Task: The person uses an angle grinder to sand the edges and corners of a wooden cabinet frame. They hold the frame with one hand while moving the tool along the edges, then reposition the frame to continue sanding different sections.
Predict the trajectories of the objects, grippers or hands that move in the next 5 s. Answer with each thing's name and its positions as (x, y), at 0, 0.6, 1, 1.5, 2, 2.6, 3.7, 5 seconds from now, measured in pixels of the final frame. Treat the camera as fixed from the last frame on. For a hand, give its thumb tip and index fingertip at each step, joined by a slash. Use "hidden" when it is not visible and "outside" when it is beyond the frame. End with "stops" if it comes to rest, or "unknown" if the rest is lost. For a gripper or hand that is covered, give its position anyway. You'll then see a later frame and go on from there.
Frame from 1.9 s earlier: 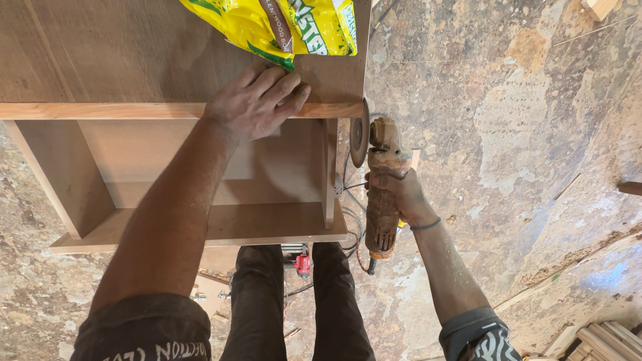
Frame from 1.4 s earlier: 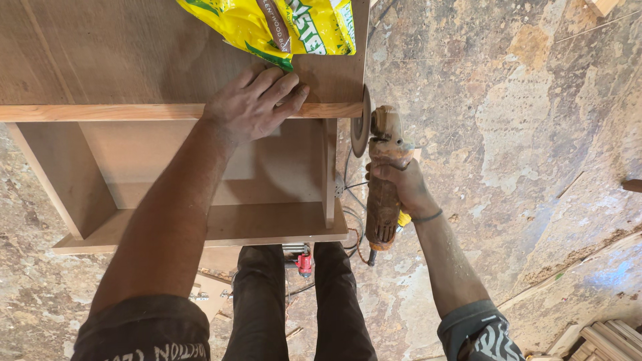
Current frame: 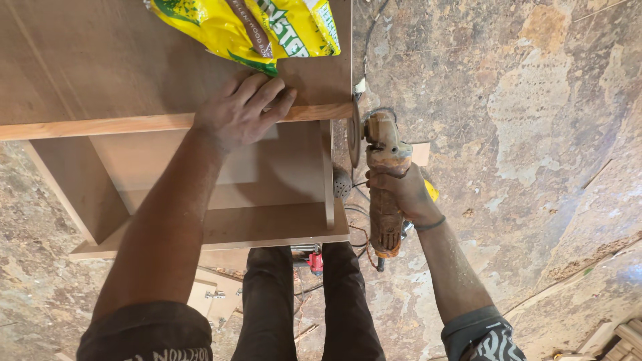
angle grinder with sanding disc: (385, 178) (384, 181) (385, 194) (421, 231) (420, 243) (424, 244) stops
left hand: (273, 109)/(290, 92) (273, 109)/(292, 91) (269, 109)/(286, 90) (325, 121)/(333, 95) (322, 114)/(316, 105) (322, 154)/(332, 139) (246, 106)/(223, 77) (342, 84)/(315, 58)
right hand: (374, 182)/(373, 165) (374, 184)/(373, 167) (371, 192)/(372, 178) (418, 226)/(416, 210) (423, 240)/(416, 230) (430, 243)/(421, 225) (434, 250)/(425, 233) (432, 247)/(423, 228)

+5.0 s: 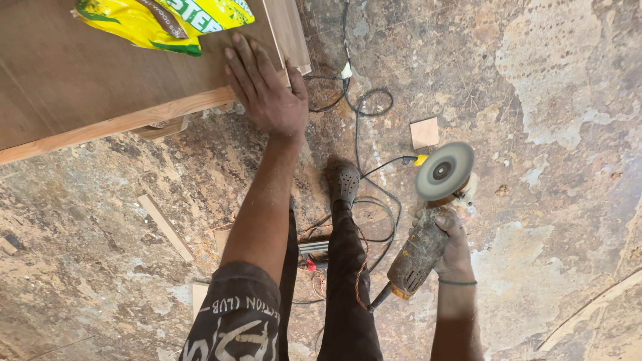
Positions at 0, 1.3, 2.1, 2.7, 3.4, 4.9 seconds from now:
angle grinder with sanding disc: (430, 225) (410, 225) (373, 156) (363, 148) (367, 155) (368, 157)
wooden drawer: hidden (167, 145) (183, 179) stops
left hand: (285, 51)/(248, 27) (221, 161)/(196, 153) (182, 131)/(179, 145) (180, 69)/(174, 77) (182, 66)/(176, 72) (187, 64)/(182, 73)
right hand: (437, 219)/(429, 202) (410, 220)/(404, 203) (361, 157)/(359, 139) (353, 151)/(352, 131) (359, 158)/(355, 140) (358, 156)/(355, 142)

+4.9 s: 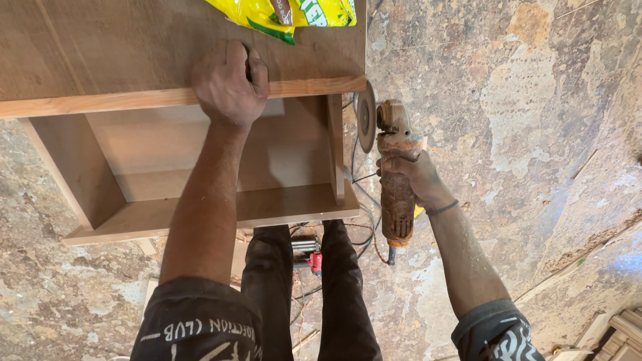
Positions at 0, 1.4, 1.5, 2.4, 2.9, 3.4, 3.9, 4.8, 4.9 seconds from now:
angle grinder with sanding disc: (396, 168) (423, 206) (432, 220) (377, 306) (211, 358) (31, 360) outside outside outside
wooden drawer: (206, 165) (206, 165) (206, 165) (214, 140) outside stops
left hand: (254, 53)/(246, 61) (281, 128)/(255, 102) (289, 201)/(281, 167) (184, 190)/(176, 166) (44, 128)/(91, 118) outside/(42, 108) outside/(56, 103) (4, 88)/(32, 101) outside/(29, 101)
right hand: (388, 166)/(384, 153) (423, 202)/(417, 186) (436, 218)/(426, 204) (382, 315)/(379, 289) outside/(214, 349) outside/(65, 340) outside outside outside

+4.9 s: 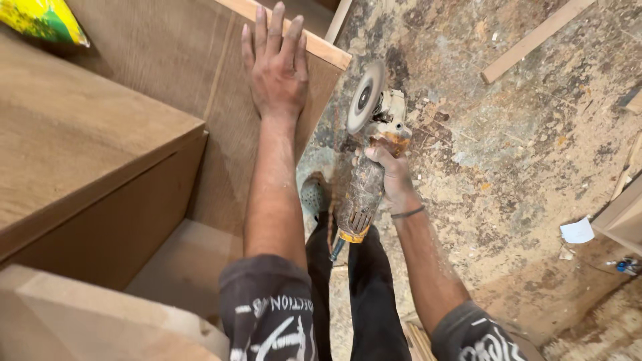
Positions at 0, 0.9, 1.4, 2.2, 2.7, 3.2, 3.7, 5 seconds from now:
angle grinder with sanding disc: (370, 158) (359, 148) (358, 147) (360, 153) (361, 151) (356, 151) (354, 155) (364, 145)
left hand: (301, 39)/(299, 18) (303, 47)/(301, 33) (305, 46)/(303, 31) (276, 134)/(270, 117) (275, 138)/(270, 124) stops
right hand: (370, 151)/(367, 140) (357, 141)/(353, 130) (358, 142)/(354, 136) (359, 142)/(356, 146) (356, 143)/(355, 149) (352, 146)/(349, 144) (351, 147)/(349, 140) (360, 137)/(358, 137)

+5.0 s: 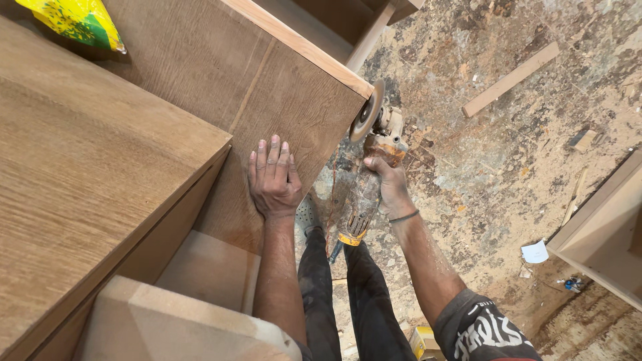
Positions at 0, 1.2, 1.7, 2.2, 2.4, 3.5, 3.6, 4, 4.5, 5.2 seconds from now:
angle grinder with sanding disc: (369, 168) (360, 180) (359, 177) (360, 177) (360, 173) (355, 183) (354, 180) (355, 172) (362, 166) (358, 176)
right hand: (367, 161)/(363, 161) (358, 169)/(356, 164) (359, 168)/(354, 173) (358, 167)/(355, 170) (361, 165)/(355, 168) (354, 172)/(352, 173) (353, 173)/(350, 173) (355, 165)/(354, 163) (362, 159)/(357, 163) (358, 166)/(354, 169)

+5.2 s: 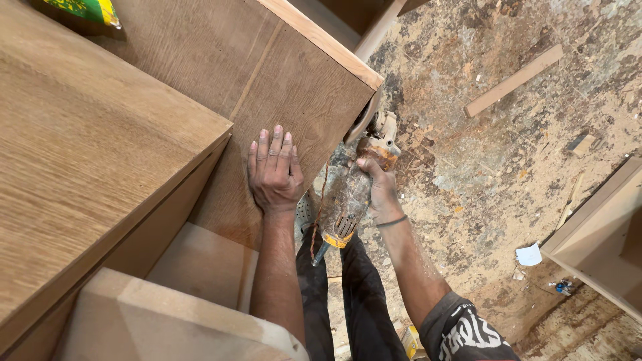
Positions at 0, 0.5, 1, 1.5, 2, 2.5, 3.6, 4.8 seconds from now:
angle grinder with sanding disc: (360, 172) (360, 172) (367, 162) (358, 175) (365, 165) (359, 177) (358, 189) (354, 165)
left hand: (293, 148)/(288, 134) (293, 145)/(289, 133) (293, 146)/(290, 133) (292, 148)/(288, 135) (293, 147)/(288, 133) (291, 148)/(287, 136) (283, 153)/(276, 140) (287, 149)/(281, 137)
right hand: (361, 162)/(356, 166) (360, 163)/(355, 169) (366, 154)/(362, 158) (360, 166)/(358, 163) (364, 158)/(360, 163) (356, 168)/(357, 161) (358, 180)/(358, 171) (356, 157)/(357, 148)

